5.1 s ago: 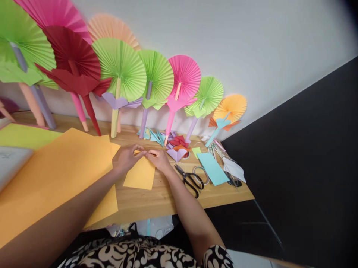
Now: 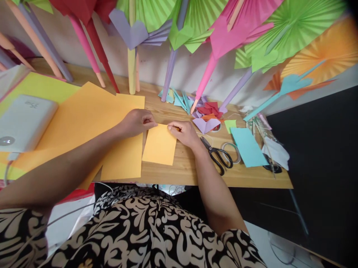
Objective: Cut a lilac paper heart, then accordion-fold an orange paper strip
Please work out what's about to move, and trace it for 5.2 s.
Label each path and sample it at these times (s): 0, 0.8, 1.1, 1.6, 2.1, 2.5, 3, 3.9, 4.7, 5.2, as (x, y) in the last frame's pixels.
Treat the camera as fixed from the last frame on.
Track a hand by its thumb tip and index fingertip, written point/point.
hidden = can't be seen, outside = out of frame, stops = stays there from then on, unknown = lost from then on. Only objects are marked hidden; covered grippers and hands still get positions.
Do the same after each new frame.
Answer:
small orange paper strip: (160, 144) (161, 137) (160, 141) (159, 145) (160, 144) (159, 145) (160, 147) (161, 140) (163, 144) (159, 140)
left hand: (157, 123)/(150, 126) (152, 115)/(146, 120) (153, 119)/(146, 123) (155, 121)/(149, 126) (157, 124)/(154, 124) (157, 123)/(152, 124) (160, 124)/(152, 128) (155, 120)/(151, 123) (156, 124)/(152, 126) (156, 120)/(153, 123)
right hand: (170, 127)/(167, 132) (177, 122)/(173, 124) (174, 121)/(171, 119) (163, 129)/(160, 128) (164, 126)/(163, 127) (164, 127)/(163, 128) (162, 128)/(160, 127) (172, 122)/(169, 122) (169, 126)/(168, 128) (168, 123)/(167, 125)

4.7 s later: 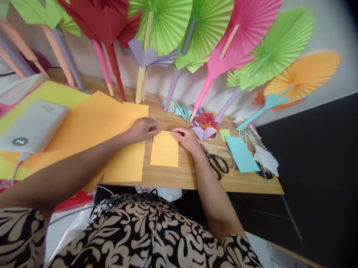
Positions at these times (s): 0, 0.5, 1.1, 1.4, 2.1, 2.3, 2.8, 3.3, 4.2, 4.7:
small orange paper strip: (165, 149) (161, 145) (174, 140) (173, 141) (175, 143) stops
left hand: (159, 130)/(156, 132) (159, 126)/(157, 129) (167, 151)/(160, 153) (165, 136)/(159, 138) (157, 141)/(152, 142) (165, 160)/(167, 156) (162, 155)/(154, 158) (161, 154)/(156, 158) (156, 152)/(155, 155) (174, 179)/(177, 167)
right hand: (171, 133)/(170, 134) (170, 130)/(169, 132) (177, 154)/(176, 155) (177, 154)/(175, 154) (174, 157)/(173, 158) (174, 158)/(174, 160) (179, 161)/(178, 163) (181, 162)/(181, 164) (182, 160)/(180, 154) (181, 161)/(175, 158)

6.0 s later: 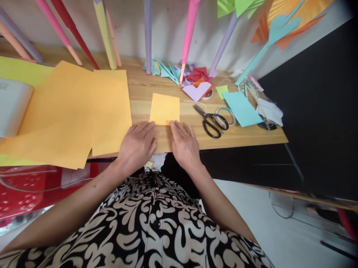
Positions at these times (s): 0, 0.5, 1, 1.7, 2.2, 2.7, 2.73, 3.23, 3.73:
small orange paper strip: (165, 109) (166, 109) (166, 109) (171, 125) (163, 124) stops
left hand: (155, 137)/(157, 131) (152, 125)/(152, 128) (153, 120)/(149, 125) unknown
right hand: (174, 135)/(168, 121) (179, 126)/(176, 127) (178, 124)/(177, 126) (190, 108)/(190, 113) (171, 105)/(170, 109) (168, 105)/(166, 108) (168, 105)/(166, 108) (168, 105)/(168, 108) (169, 113)/(162, 108)

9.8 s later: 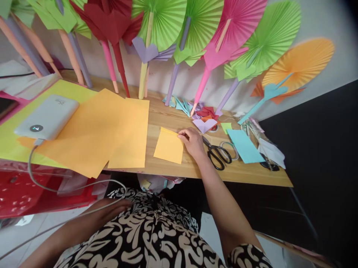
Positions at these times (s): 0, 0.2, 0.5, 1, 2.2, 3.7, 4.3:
small orange paper strip: (169, 145) (168, 145) (169, 147) (168, 145) (171, 145) (170, 134) (172, 134)
right hand: (179, 135)/(178, 136) (179, 135)/(178, 136) (177, 136)/(177, 136) (179, 134)/(178, 135) (181, 134)/(178, 135) (180, 146)/(181, 150) (181, 146)/(183, 151)

